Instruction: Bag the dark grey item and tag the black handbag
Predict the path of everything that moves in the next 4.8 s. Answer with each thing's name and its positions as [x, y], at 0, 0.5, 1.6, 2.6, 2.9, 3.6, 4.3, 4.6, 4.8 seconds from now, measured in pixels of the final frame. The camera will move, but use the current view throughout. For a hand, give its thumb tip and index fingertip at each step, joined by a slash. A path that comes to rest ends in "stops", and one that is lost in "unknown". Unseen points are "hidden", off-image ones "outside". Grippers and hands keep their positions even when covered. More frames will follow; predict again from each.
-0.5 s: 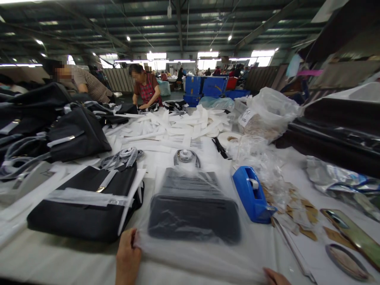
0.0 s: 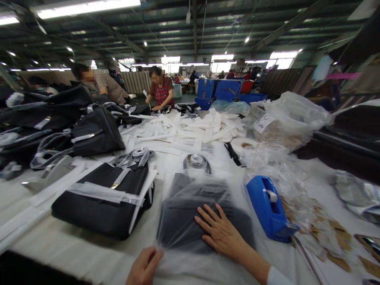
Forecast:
clear plastic bag: [201, 226] [201, 229] [204, 238] [204, 238] [205, 234] [203, 232] [199, 233] stops
left hand: [152, 260]/[162, 252] [139, 267]/[143, 264] [146, 255]/[154, 237] [143, 281]/[164, 273] [132, 276]/[159, 261] [149, 248]/[154, 252] [141, 233]/[144, 237] [145, 230]/[146, 243] [146, 230]/[148, 234]
right hand: [205, 235]/[194, 219] [203, 259]/[195, 234] outside/[283, 275] outside/[274, 271] outside [268, 284]/[258, 275] [264, 256]/[259, 258] [257, 255]/[249, 254] [263, 261]/[250, 250]

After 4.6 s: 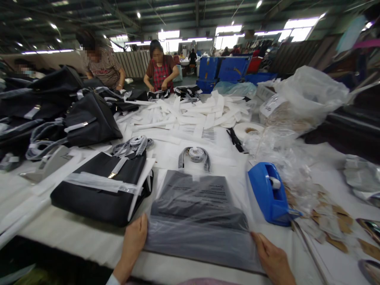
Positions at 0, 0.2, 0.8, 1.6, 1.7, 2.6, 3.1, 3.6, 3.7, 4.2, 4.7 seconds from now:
left hand: [146, 216]/[148, 227] [146, 216]/[150, 219] [189, 259]/[203, 249] [192, 247]/[206, 242] [192, 247]/[206, 242] [192, 250]/[205, 240] [198, 255]/[205, 240] [199, 257]/[205, 238] [194, 254]/[200, 235] [160, 236]/[168, 225] [160, 236]/[167, 226]
right hand: [257, 239]/[249, 237] [263, 244]/[249, 233] [256, 240]/[249, 239] [294, 203]/[287, 207] [295, 205]/[288, 208] [273, 275]/outside [231, 232]/[229, 233] [224, 230]/[229, 231] [223, 241]/[227, 247] [295, 211]/[290, 213] [297, 207]/[293, 212]

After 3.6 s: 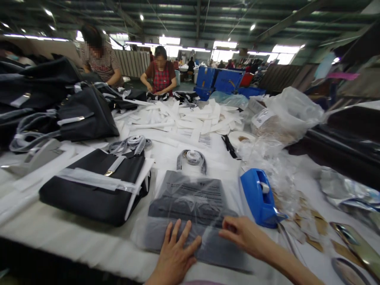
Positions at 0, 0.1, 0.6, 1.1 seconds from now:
left hand: [194, 256]/[201, 238] [189, 253]/[196, 235] [155, 237]/[164, 225] [155, 237]/[164, 226]
right hand: [220, 229]/[224, 230] [218, 240]/[221, 245] [281, 211]/[276, 213] [282, 208]/[278, 212]

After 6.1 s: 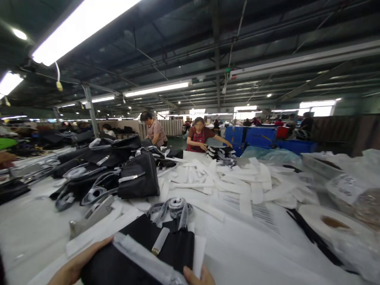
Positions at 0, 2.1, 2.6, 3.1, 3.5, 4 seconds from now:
black handbag with gold clasp: [145, 255] outside stops
right hand: [185, 264]/[184, 258] outside unknown

